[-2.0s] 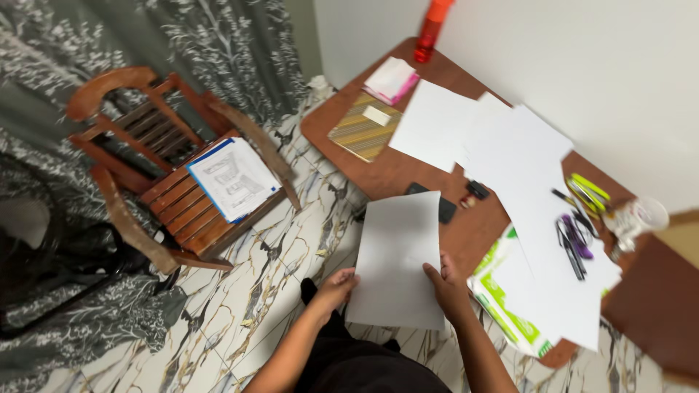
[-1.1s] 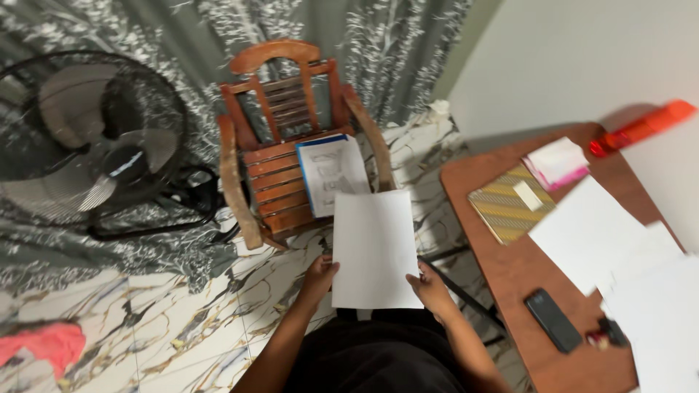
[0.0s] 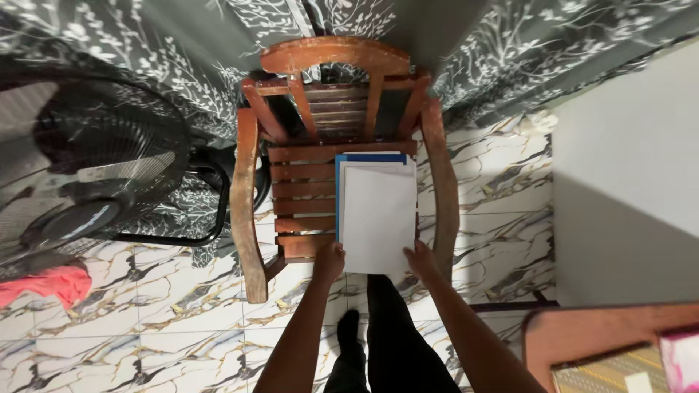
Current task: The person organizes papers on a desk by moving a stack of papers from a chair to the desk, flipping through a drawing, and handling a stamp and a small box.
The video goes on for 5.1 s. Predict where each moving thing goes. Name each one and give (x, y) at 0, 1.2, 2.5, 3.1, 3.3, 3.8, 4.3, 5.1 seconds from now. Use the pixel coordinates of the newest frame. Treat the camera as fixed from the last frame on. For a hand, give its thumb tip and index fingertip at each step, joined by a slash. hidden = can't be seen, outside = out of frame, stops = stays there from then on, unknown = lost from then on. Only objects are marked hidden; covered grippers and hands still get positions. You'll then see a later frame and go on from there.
folded white paper sheet: (379, 221) (386, 189) stops
left hand: (344, 248)/(341, 246) (328, 274)/(320, 265) outside outside outside outside outside/(636, 391) outside
right hand: (403, 247)/(407, 242) (392, 280)/(391, 288) outside outside outside outside outside outside

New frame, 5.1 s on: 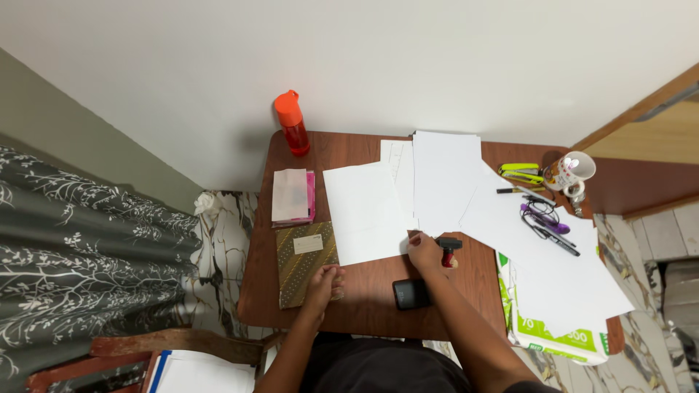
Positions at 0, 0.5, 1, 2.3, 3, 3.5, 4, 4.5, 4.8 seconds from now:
folded white sheet with technical drawing: (366, 213) (359, 215) (366, 215) (383, 300) (400, 363) (404, 373) (438, 375) (434, 350) (436, 376)
left hand: (333, 269)/(339, 269) (337, 276)/(343, 276) (344, 276)/(344, 276) (349, 348)/(352, 336) outside/(348, 381) outside/(326, 364) (389, 389)/(328, 358) outside/(392, 377) outside/(397, 385)
right hand: (409, 245)/(413, 243) (383, 252)/(408, 236) (394, 248)/(402, 248) (468, 342)/(455, 309) (478, 387)/(470, 371) (482, 387)/(476, 369) (499, 379)/(497, 355) (510, 372)/(500, 346) (526, 342)/(521, 314)

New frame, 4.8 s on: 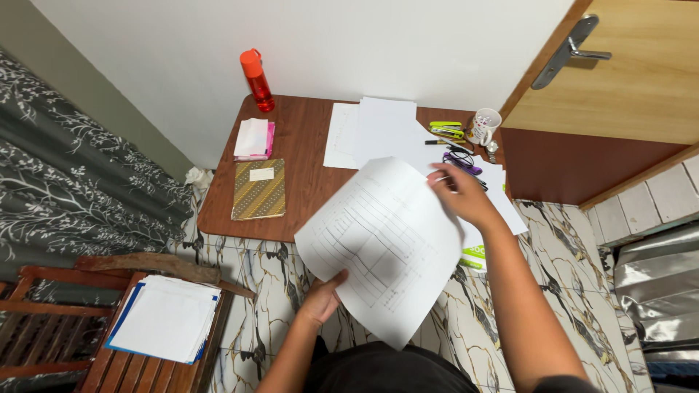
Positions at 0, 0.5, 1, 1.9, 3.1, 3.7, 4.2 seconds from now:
folded white sheet with technical drawing: (380, 249) (349, 225) (371, 232) (381, 243) (368, 246) (326, 316) (279, 365)
left hand: (345, 271)/(349, 259) (331, 264)/(331, 253) (290, 259)/(289, 249) (300, 251)/(303, 246) (307, 261)/(314, 256) (343, 328)/(347, 310) (268, 390)/(266, 378)
right hand: (431, 182)/(431, 170) (409, 256)/(403, 251) (435, 247)/(434, 244) (456, 247)/(456, 243) (430, 250)/(431, 249) (353, 308)/(355, 294) (312, 342)/(302, 329)

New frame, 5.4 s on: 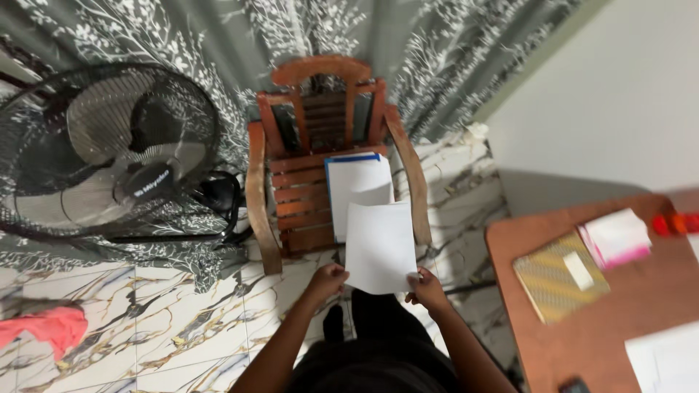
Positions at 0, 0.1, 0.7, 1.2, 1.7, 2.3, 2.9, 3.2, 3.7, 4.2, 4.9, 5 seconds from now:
folded white sheet with technical drawing: (381, 247) (378, 235) (364, 192) (359, 192) (379, 171) stops
left hand: (348, 272)/(347, 274) (348, 262)/(345, 263) (344, 223)/(339, 225) (348, 237)/(339, 237) (336, 265)/(329, 258) (316, 286)/(318, 285) (423, 291)/(420, 290) (493, 334)/(490, 330) (562, 364)/(581, 352) (549, 354)/(566, 346) (545, 274)/(548, 261) (560, 254)/(563, 233)
right hand: (409, 277)/(407, 273) (407, 264)/(407, 259) (391, 217)/(395, 213) (382, 228)/(389, 216) (393, 254)/(389, 252) (433, 299)/(418, 290) (516, 363)/(505, 356) outside/(557, 387) outside outside (558, 331)/(560, 328) (561, 314)/(569, 305)

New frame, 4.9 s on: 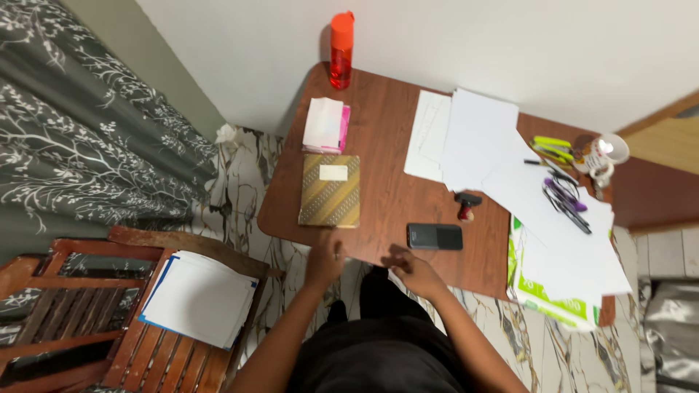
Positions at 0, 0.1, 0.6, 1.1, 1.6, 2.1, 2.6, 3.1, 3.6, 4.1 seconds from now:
gold striped notebook: (330, 191) (330, 191) (331, 203) (337, 215) (369, 233) (395, 261) (489, 282) (529, 268) (539, 279) (539, 281)
left hand: (343, 250)/(337, 234) (330, 231)/(315, 214) (321, 220)/(299, 215) (322, 228)/(315, 225) (347, 246)/(344, 234) (405, 286)/(405, 269) (485, 301)/(490, 293) (493, 268)/(492, 260) (535, 302)/(534, 271) (534, 305)/(530, 271)
right hand: (395, 269)/(398, 257) (381, 259)/(382, 241) (357, 229)/(362, 213) (363, 239)/(363, 233) (383, 246)/(379, 237) (387, 297)/(397, 259) (472, 317)/(489, 269) (557, 299)/(544, 264) (522, 311)/(537, 265) (527, 316)/(540, 270)

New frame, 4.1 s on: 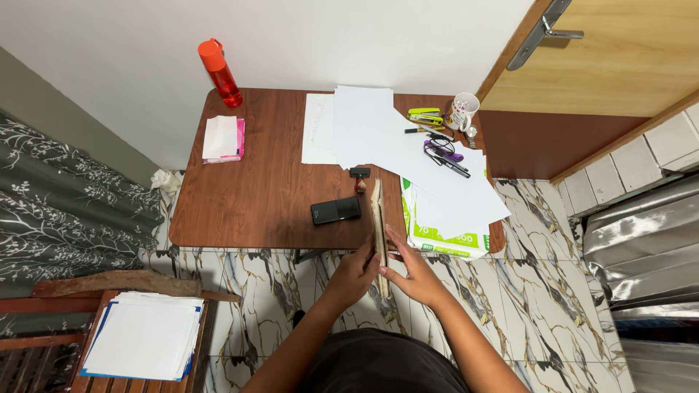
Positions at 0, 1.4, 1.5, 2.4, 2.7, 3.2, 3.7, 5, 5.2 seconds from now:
gold striped notebook: (379, 235) (351, 273) (347, 278) (218, 372) (181, 391) outside outside outside outside
left hand: (379, 256)/(376, 230) (367, 288)/(357, 263) (347, 294)/(321, 264) (233, 392)/(225, 389) outside outside outside outside outside
right hand: (380, 269)/(386, 228) (383, 283)/(371, 263) (383, 290)/(368, 268) (272, 360)/(261, 355) (231, 372)/(229, 372) (164, 392)/(165, 392) (159, 373)/(164, 370) (180, 371)/(189, 377) (186, 366)/(189, 376)

